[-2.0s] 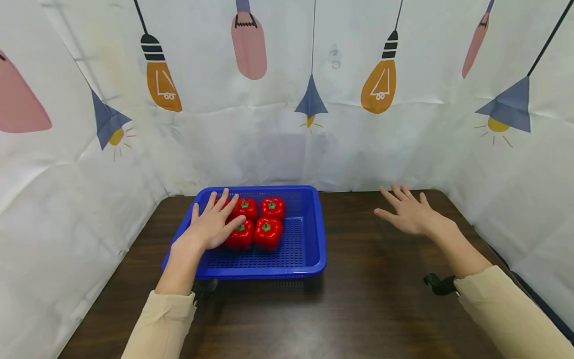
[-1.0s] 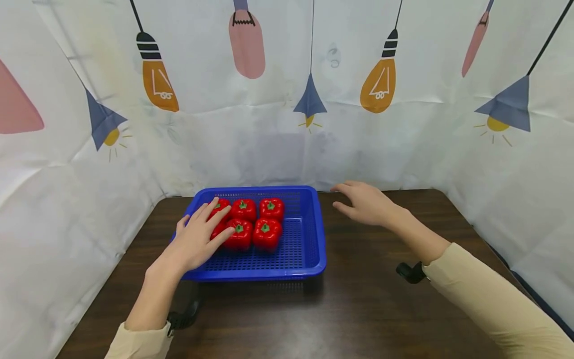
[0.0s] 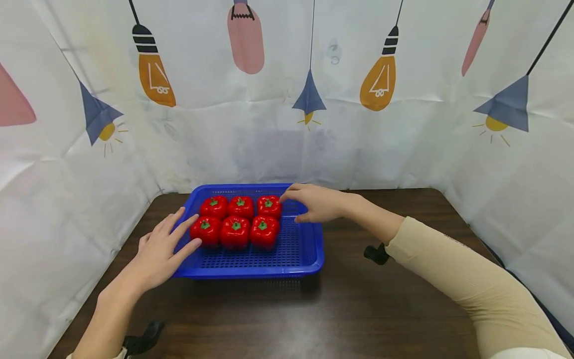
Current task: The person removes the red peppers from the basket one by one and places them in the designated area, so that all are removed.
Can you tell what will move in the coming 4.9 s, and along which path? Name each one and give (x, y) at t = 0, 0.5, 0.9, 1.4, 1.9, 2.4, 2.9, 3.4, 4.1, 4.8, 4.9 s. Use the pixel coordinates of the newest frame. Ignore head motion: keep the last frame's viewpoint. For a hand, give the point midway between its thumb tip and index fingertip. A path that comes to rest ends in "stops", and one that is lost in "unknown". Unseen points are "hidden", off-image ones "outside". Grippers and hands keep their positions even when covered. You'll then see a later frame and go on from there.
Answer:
red bell pepper: (265, 231) (265, 231) (265, 231) (263, 231) (263, 231) (263, 233) (264, 234) (274, 227) (298, 211) (340, 196) (344, 196)
left hand: (187, 231) (171, 241) (168, 247) stops
right hand: (278, 214) (261, 224) (253, 228) (251, 230) (252, 233) (252, 237) (254, 236) (265, 229) (289, 213) (334, 197) (338, 197)

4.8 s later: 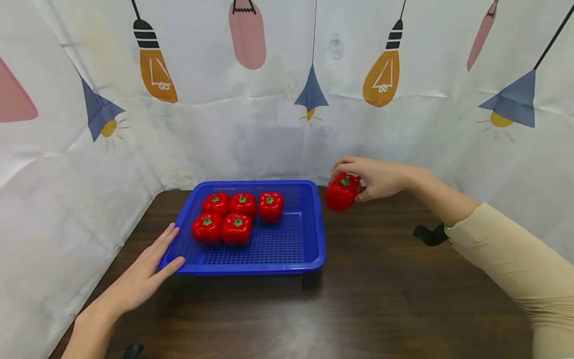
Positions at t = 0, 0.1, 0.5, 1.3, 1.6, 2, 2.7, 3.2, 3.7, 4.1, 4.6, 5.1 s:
red bell pepper: (343, 192) (347, 193) (350, 197) (339, 209) stops
right hand: (336, 194) (341, 194) (343, 199) (332, 210) (331, 209) (332, 207) (327, 194) (305, 189) (284, 196) (269, 203) (257, 210) (258, 211)

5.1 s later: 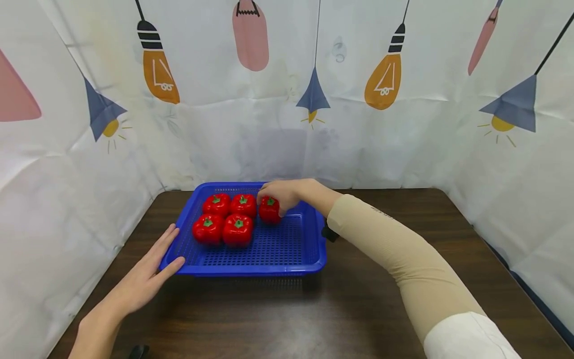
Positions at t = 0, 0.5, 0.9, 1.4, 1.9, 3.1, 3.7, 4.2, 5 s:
red bell pepper: (270, 209) (272, 211) (273, 211) (273, 211) (278, 213) (311, 199) (332, 193) (359, 192) (373, 202)
right hand: (259, 212) (260, 211) (261, 213) (261, 214) (266, 215) (302, 200) (324, 195) (351, 194) (365, 202)

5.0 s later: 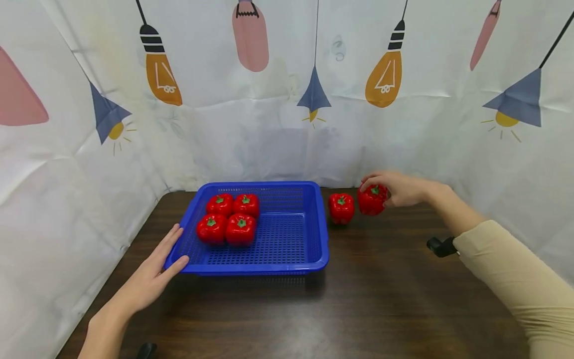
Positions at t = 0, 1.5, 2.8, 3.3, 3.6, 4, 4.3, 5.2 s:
red bell pepper: (373, 199) (365, 207) (356, 207) stops
right hand: (367, 200) (361, 208) (332, 185) (295, 192) (274, 200) (250, 212) (234, 223) (225, 235)

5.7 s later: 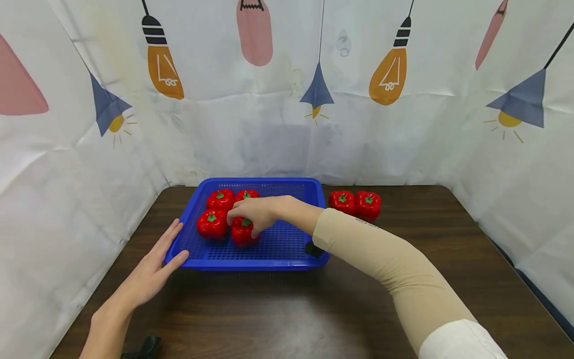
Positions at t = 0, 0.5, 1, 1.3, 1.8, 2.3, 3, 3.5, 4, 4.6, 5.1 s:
red bell pepper: (245, 231) (258, 226) (270, 221) (281, 215) (310, 201) (343, 198) (383, 200) (403, 205) (401, 208) (397, 209) (395, 208)
right hand: (230, 234) (243, 229) (257, 224) (268, 217) (300, 204) (336, 197) (377, 201) (398, 205) (396, 207) (391, 208) (388, 208)

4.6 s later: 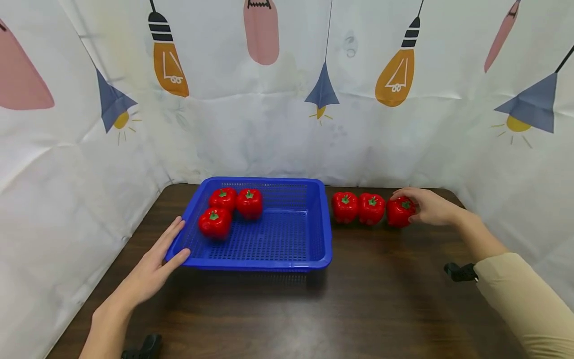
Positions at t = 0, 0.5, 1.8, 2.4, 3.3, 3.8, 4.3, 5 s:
right hand: (395, 211) (392, 211) (373, 188) (325, 175) (266, 181) (250, 194) (238, 207) (236, 212)

